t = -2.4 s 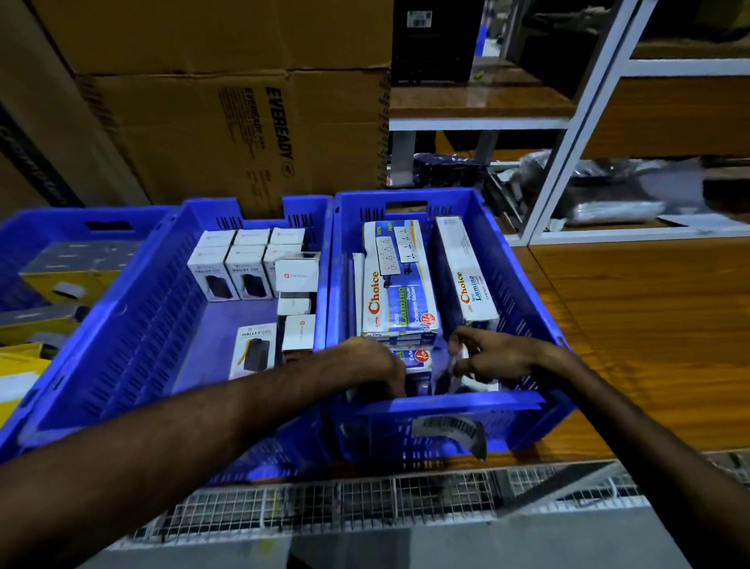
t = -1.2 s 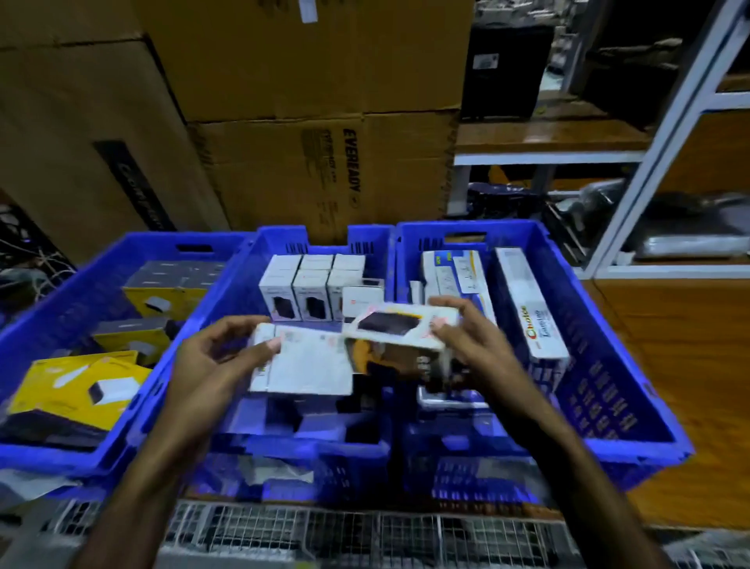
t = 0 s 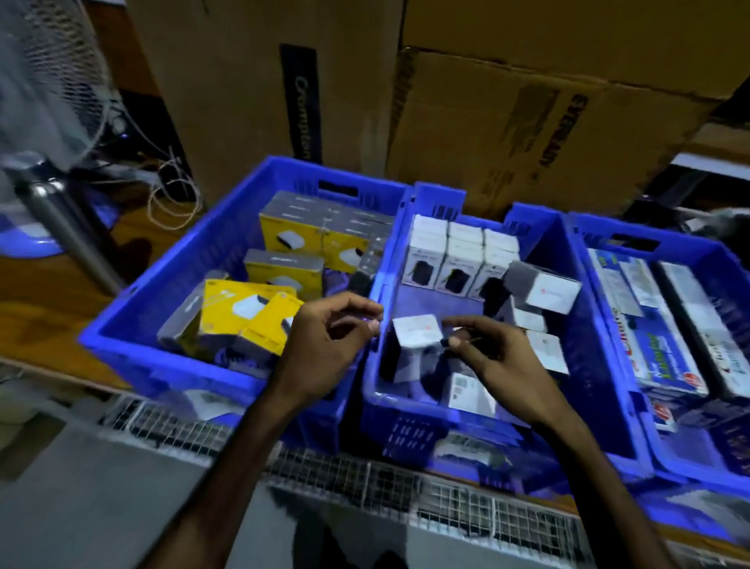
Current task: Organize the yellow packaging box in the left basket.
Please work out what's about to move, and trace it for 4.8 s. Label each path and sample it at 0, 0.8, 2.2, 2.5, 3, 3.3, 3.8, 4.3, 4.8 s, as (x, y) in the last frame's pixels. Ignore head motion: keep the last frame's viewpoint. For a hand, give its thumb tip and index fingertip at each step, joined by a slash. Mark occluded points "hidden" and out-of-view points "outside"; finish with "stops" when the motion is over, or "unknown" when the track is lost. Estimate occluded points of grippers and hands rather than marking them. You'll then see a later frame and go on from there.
yellow and grey Lapcare box: (285, 272) (285, 272) (271, 267) (262, 259) (251, 216) (253, 222) (241, 218) (198, 199) (198, 199)
yellow and grey Lapcare box: (368, 267) (368, 267) (368, 267) (368, 267) (368, 267) (368, 267) (368, 267) (357, 305) (340, 300)
left hand: (375, 323)/(379, 314) (244, 261)/(250, 256) (276, 274)/(293, 250) (275, 264)/(289, 243) (273, 217)/(272, 206) (273, 223)/(271, 215) (283, 222)/(285, 217) (333, 304)/(369, 272) (328, 285)/(347, 273)
right hand: (451, 337)/(442, 323) (352, 253)/(342, 246) (333, 287)/(345, 301) (345, 255)/(348, 268) (359, 246)/(356, 259) (361, 246)/(357, 260) (379, 244)/(370, 261) (424, 255)/(411, 266) (418, 253)/(405, 267)

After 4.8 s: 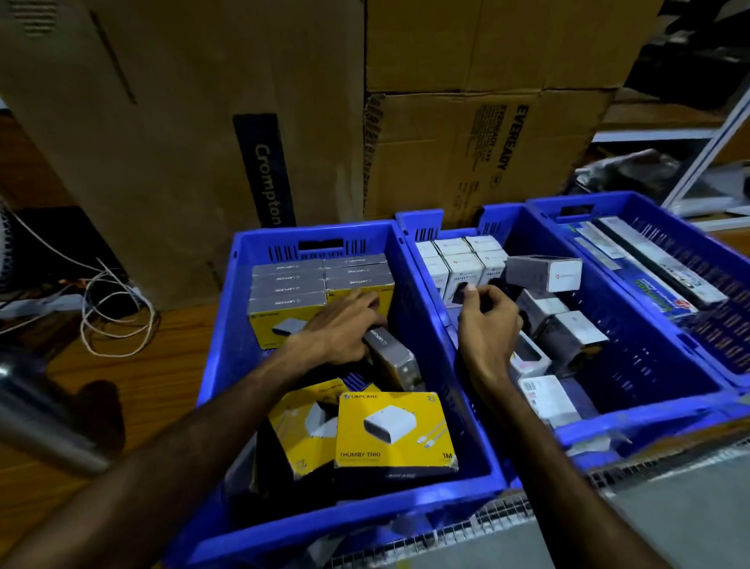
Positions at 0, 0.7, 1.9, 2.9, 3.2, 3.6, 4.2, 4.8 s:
yellow and grey Lapcare box: (393, 358) (371, 308) (366, 298) (369, 307) (370, 309) (351, 306) stops
yellow and grey Lapcare box: (306, 426) (306, 426) (306, 426) (306, 426) (306, 426) (306, 426) (314, 425) (318, 388)
left hand: (373, 347)/(385, 327) (367, 309)/(354, 282) (354, 297)/(346, 276) (360, 314)/(347, 289) (354, 319)/(341, 292) (340, 321)/(335, 297) (328, 428)/(301, 390) (295, 395)/(298, 340)
right hand: (474, 285)/(465, 303) (468, 284)/(457, 296) (466, 282)/(455, 297) (464, 284)/(455, 305) (463, 285)/(453, 304) (462, 286)/(453, 301) (453, 290)/(447, 309) (365, 353)/(361, 327)

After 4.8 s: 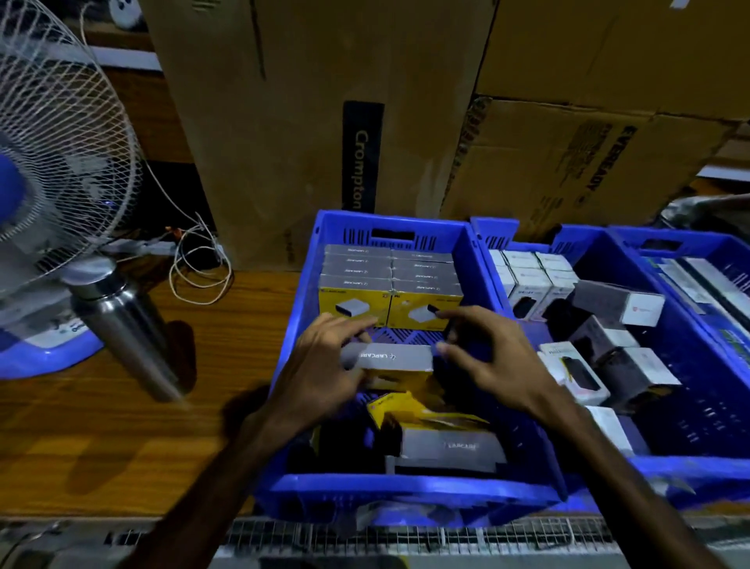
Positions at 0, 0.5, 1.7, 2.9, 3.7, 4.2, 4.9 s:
yellow and grey Lapcare box: (390, 365) (398, 331) (412, 316) (438, 314) stops
yellow and grey Lapcare box: (445, 440) (445, 440) (445, 440) (428, 395) (390, 296) (371, 302) (359, 305)
left hand: (363, 369)/(375, 318) (361, 345)/(352, 280) (363, 338)/(363, 320) (359, 331)/(361, 319) (382, 358)/(375, 305) (339, 303)/(355, 272) (338, 293)/(341, 276)
right hand: (439, 343)/(438, 318) (420, 342)/(421, 319) (443, 302)/(444, 292) (440, 400)/(440, 368) (362, 320)/(398, 322) (445, 339)/(448, 338) (494, 353)/(492, 353)

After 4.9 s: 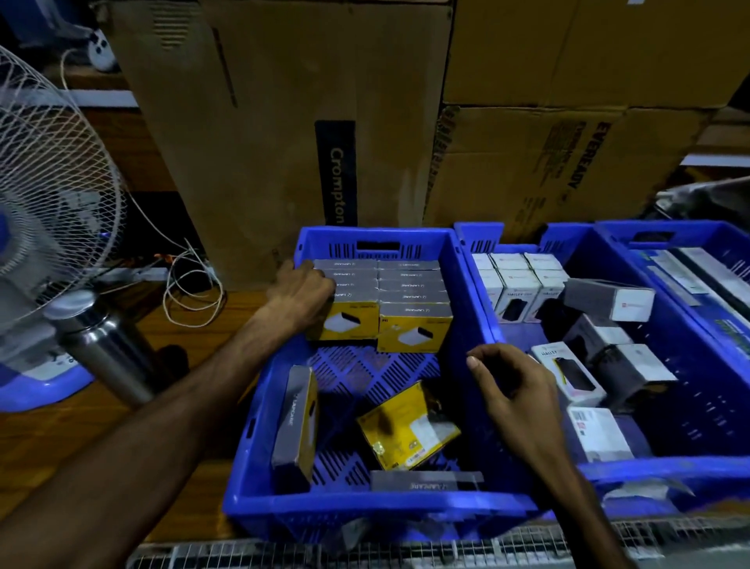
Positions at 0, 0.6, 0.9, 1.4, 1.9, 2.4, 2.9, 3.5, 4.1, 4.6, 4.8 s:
yellow and grey Lapcare box: (408, 427) (408, 427) (408, 427) (408, 427) (419, 425) (413, 398) (407, 351) (397, 314) (426, 333) stops
left hand: (322, 309)/(325, 291) (354, 305)/(351, 297) (349, 311)/(355, 307) (370, 343)/(366, 338) (418, 445)/(388, 429) (407, 403)/(400, 358) (388, 367)/(393, 326) (419, 307)/(407, 312) (427, 337)/(431, 307) (433, 341)/(431, 315) (431, 343)/(428, 317)
right hand: (472, 361)/(469, 361) (483, 358)/(480, 360) (484, 357)/(481, 361) (486, 356)/(486, 362) (490, 356)/(487, 358) (485, 357)/(485, 362) (441, 383)/(456, 353) (381, 384)/(415, 369) (485, 372)/(491, 359) (482, 382)/(486, 352) (480, 383)/(483, 354)

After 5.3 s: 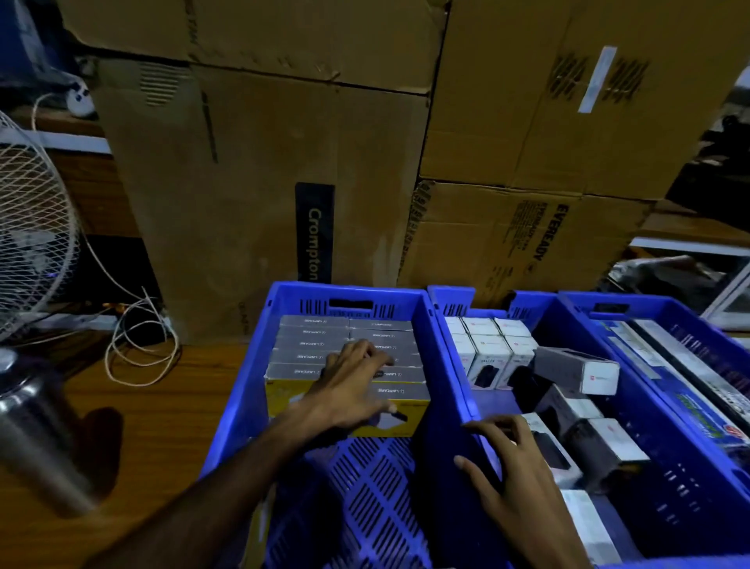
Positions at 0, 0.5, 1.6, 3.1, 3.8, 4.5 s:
yellow and grey Lapcare box: (258, 528) (258, 528) (296, 471) (320, 400) (323, 392) (317, 410)
left hand: (399, 407)/(395, 360) (289, 407)/(298, 386) (271, 403)/(282, 395) (297, 387)/(302, 377) (302, 389)/(305, 370) (312, 405)/(318, 374)
right hand: (456, 463)/(460, 433) (346, 473)/(338, 433) (311, 472)/(324, 435) (463, 422)/(461, 409) stops

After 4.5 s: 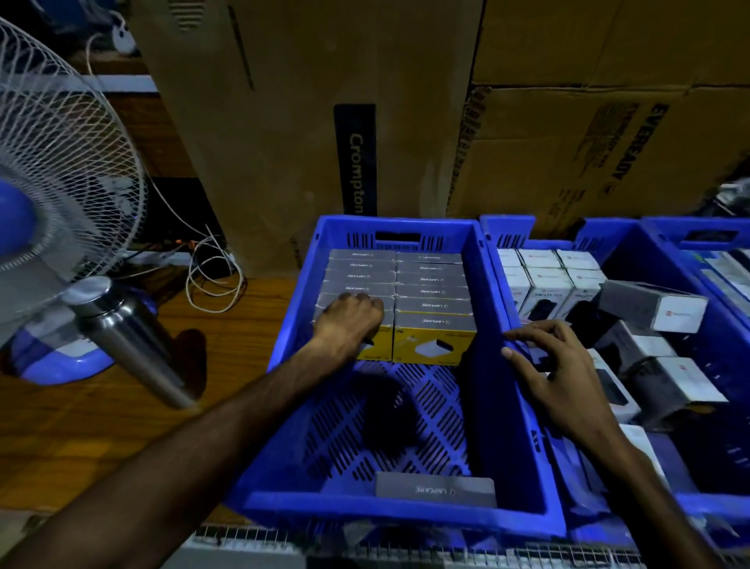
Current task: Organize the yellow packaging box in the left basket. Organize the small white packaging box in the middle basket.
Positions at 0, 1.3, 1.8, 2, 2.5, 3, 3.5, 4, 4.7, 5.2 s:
yellow and grey Lapcare box: (361, 334) (341, 336) stops
yellow and grey Lapcare box: (435, 489) (432, 457) (446, 347) (442, 347) (440, 352) (442, 354) (443, 350) stops
small white charger box: (652, 307) (652, 307) (652, 307) (652, 307) (652, 307) (652, 307) (652, 307) (658, 306) (697, 366) (685, 363)
left hand: (360, 332)/(365, 303) (404, 459)/(415, 425) (429, 350)/(432, 319) (437, 343)/(430, 313) (431, 361)/(422, 333) (433, 365)/(443, 317) (514, 350)/(499, 321) (606, 329)/(606, 321) (585, 340)/(586, 331) (568, 328)/(584, 326)
right hand: (509, 350)/(506, 338) (510, 356)/(509, 344) (510, 356)/(510, 343) (511, 355)/(509, 343) (510, 355)/(509, 344) (510, 361)/(510, 347) (579, 391)/(576, 375) (660, 277)/(660, 268) (678, 366)/(666, 341) (700, 389)/(662, 346)

